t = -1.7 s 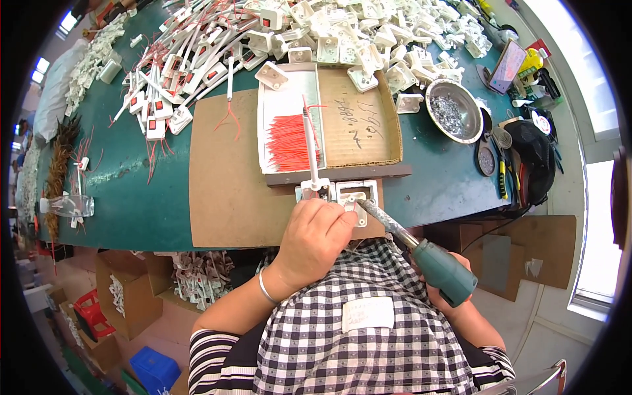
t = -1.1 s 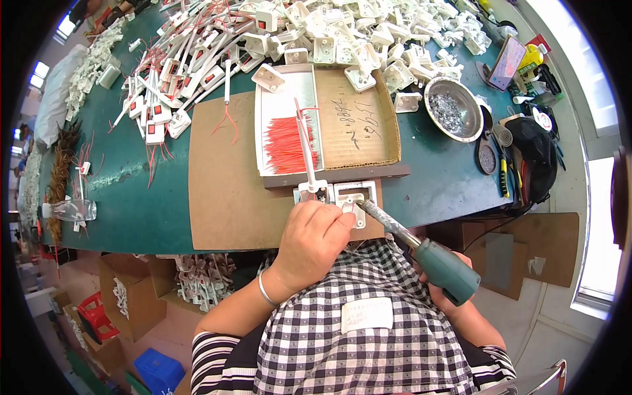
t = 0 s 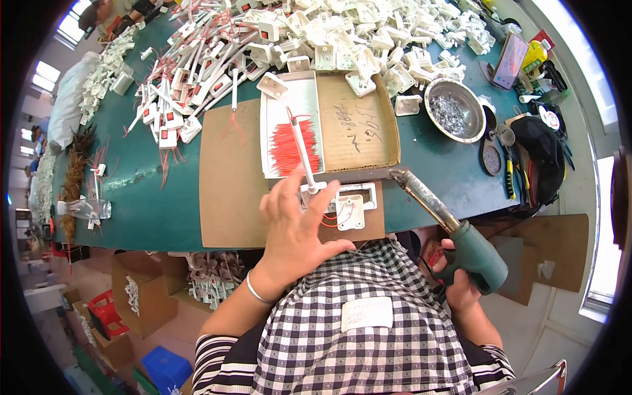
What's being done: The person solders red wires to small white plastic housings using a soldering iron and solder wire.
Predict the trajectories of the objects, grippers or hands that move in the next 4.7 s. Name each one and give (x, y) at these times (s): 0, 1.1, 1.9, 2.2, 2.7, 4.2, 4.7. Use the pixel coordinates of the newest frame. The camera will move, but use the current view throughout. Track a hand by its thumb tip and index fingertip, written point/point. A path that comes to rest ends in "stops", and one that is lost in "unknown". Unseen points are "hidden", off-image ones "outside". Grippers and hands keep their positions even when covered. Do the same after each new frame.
green soldering gun: (464, 240) (487, 214) (488, 195) (472, 198) (476, 195) (470, 185) (473, 194)
white switch housing with wired stem: (307, 170) (162, 291) hidden hidden hidden hidden hidden
white plastic base cover: (350, 212) (189, 296) hidden hidden hidden hidden hidden
white plastic base cover: (273, 86) (273, 86) (266, 89) (334, 210) (363, 203) (351, 212) (351, 212)
white switch housing with wired stem: hidden hidden hidden hidden hidden (219, 155) (316, 177)
left hand: (348, 239)/(336, 186) (191, 305)/(165, 283) (283, 101)/(261, 66) (332, 234)/(339, 184) (353, 216)/(361, 191) (193, 129)/(201, 108) (321, 169)/(322, 149)
right hand: (452, 264)/(446, 246) (480, 242)/(479, 215) (475, 222)/(463, 202) (464, 226)/(457, 204) (467, 221)/(453, 202) (468, 212)/(458, 193) (467, 224)/(463, 201)

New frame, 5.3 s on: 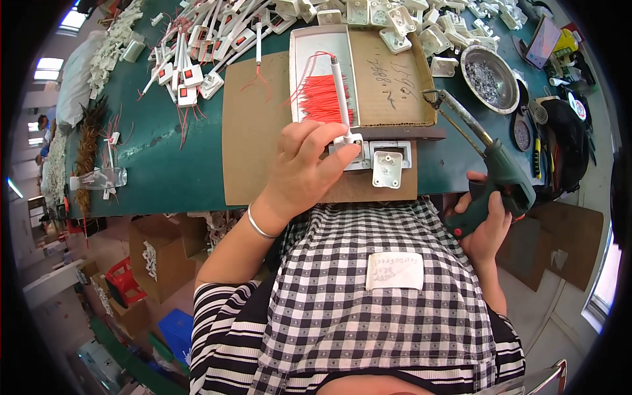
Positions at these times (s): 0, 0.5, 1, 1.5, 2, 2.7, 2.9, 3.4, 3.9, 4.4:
green soldering gun: (498, 160) (497, 161) (491, 161) (491, 159) (492, 159) (476, 202) (462, 209) (451, 214) (445, 209) (452, 211)
left hand: (337, 156)/(350, 149) (337, 155)/(341, 139) (331, 157)/(334, 152) (336, 169)/(331, 170) (335, 193)/(333, 189) (340, 172)/(346, 158) (342, 172)/(339, 166) (344, 167)/(345, 165) stops
right hand: (496, 191)/(487, 168) (493, 192)/(489, 167) (488, 192)/(481, 170) (486, 189)/(478, 168) (488, 189)/(481, 167) (468, 231)/(461, 201) (460, 232)/(455, 214) (447, 235)/(447, 221) (442, 241)/(441, 220) (444, 240)/(442, 222)

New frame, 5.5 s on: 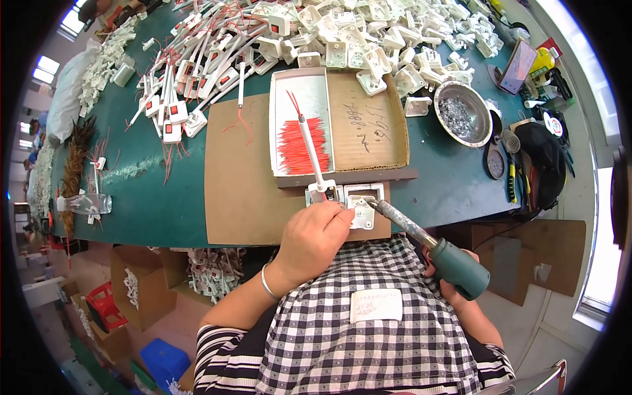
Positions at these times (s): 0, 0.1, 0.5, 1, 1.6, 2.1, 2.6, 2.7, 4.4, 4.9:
green soldering gun: (443, 256) (439, 257) (431, 255) (426, 256) (440, 259) (445, 250) (441, 248) (437, 247) (426, 229) (435, 226)
left hand: (343, 224)/(350, 213) (343, 224)/(350, 211) (345, 223)/(351, 211) (344, 223)/(350, 212) (343, 220)/(346, 211) (304, 139)/(302, 136) (298, 199)/(294, 198) (309, 216)/(309, 215) unknown
right hand: (433, 271)/(429, 266) (430, 273)/(428, 261) (421, 280)/(431, 252) (424, 272)/(424, 258) (434, 264)/(431, 261) (431, 269)/(429, 248) (429, 267)/(426, 250) (428, 267)/(422, 249) (424, 251)/(420, 235) (432, 252)/(426, 228)

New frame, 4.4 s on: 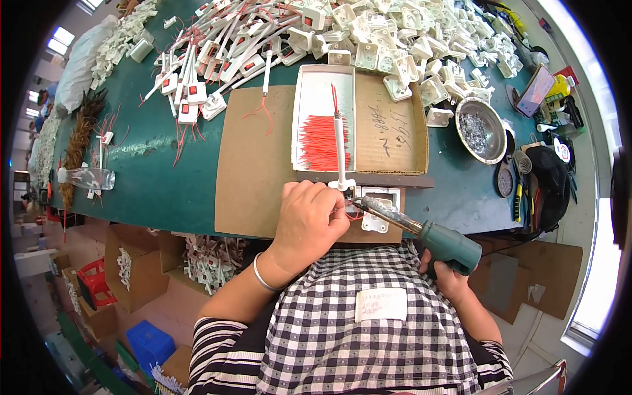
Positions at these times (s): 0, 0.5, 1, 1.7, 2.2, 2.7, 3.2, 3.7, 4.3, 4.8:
green soldering gun: (434, 238) (443, 237) (443, 236) (450, 235) (458, 242) (447, 268) (443, 267) (438, 268) (437, 268) (445, 268)
right hand: (430, 260)/(428, 244) (437, 261)/(434, 237) (437, 262)/(435, 236) (446, 261)/(438, 239) (449, 269)/(449, 240) (438, 285)/(436, 272) (435, 290)/(438, 275) (438, 293)/(441, 280) (438, 291)/(440, 278) (436, 294)/(445, 272)

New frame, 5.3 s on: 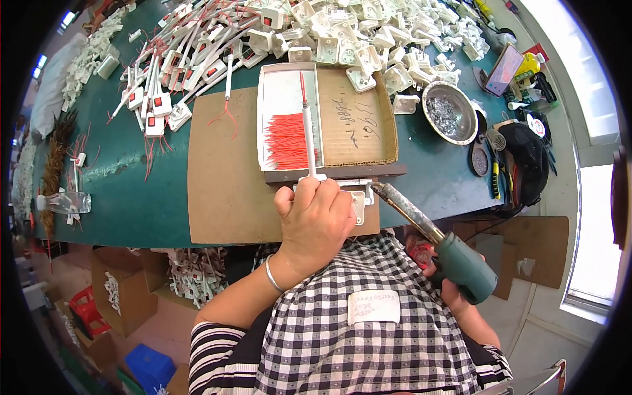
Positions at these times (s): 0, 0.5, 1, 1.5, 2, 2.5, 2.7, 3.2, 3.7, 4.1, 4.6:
green soldering gun: (450, 251) (470, 227) (510, 226) (499, 200) (489, 192) (493, 205) (495, 204) (482, 200) (476, 193) (480, 193) (477, 188)
white plastic base cover: (357, 208) (357, 208) (353, 209) (150, 247) hidden hidden hidden hidden hidden hidden hidden
white switch housing with wired stem: (311, 161) (311, 161) (353, 182) (125, 238) hidden hidden hidden hidden hidden hidden hidden
white plastic base cover: hidden hidden hidden hidden hidden (311, 30) (357, 129) (356, 211) (350, 209) stops
white switch housing with wired stem: (229, 68) (229, 68) (229, 68) (229, 68) (229, 68) (229, 68) (229, 68) (229, 68) (229, 68) (227, 68) (285, 149)
left hand: (343, 206)/(344, 205) (335, 223)/(313, 177) (354, 228)/(357, 190) (168, 247)/(141, 232) (201, 147)/(185, 116) (318, 51)/(306, 20) (334, 149)/(337, 102) (340, 226)/(358, 190) (334, 210)/(348, 174) (220, 82)/(236, 70) (261, 91)/(271, 91)
right hand: (440, 272)/(432, 257) (463, 256)/(449, 232) (495, 246)/(494, 222) (491, 220)/(486, 199) (483, 213)/(478, 193) (485, 224)/(479, 206) (484, 225)/(478, 205) (473, 226)/(466, 204) (472, 217)/(459, 200) (475, 214)/(462, 199) (472, 212)/(461, 195)

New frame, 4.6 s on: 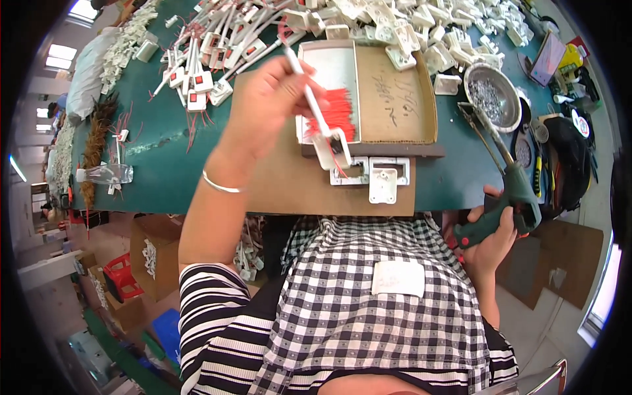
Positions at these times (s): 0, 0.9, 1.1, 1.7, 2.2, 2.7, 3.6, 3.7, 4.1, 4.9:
green soldering gun: (516, 181) (513, 183) (509, 187) (500, 191) (456, 229) (449, 225) (458, 224) (458, 224) (469, 221) (456, 243)
white switch housing with wired stem: (322, 124) (345, 141) stops
left hand: (297, 69)/(308, 69) (343, 190)/(359, 184) (348, 195)/(354, 188) (342, 211)/(345, 209) (347, 182)/(346, 176) (353, 183)/(350, 179) (352, 183)/(350, 179) (352, 183)/(350, 179) (334, 207)/(345, 201) (362, 194)/(372, 186)
right hand: (509, 207)/(500, 186) (506, 211)/(501, 187) (498, 214)/(492, 192) (492, 220)/(483, 196) (446, 253)/(444, 236) (435, 254)/(451, 221) (449, 247)/(446, 226) (448, 246)/(445, 228) (457, 245)/(457, 223) (447, 260)/(444, 249)

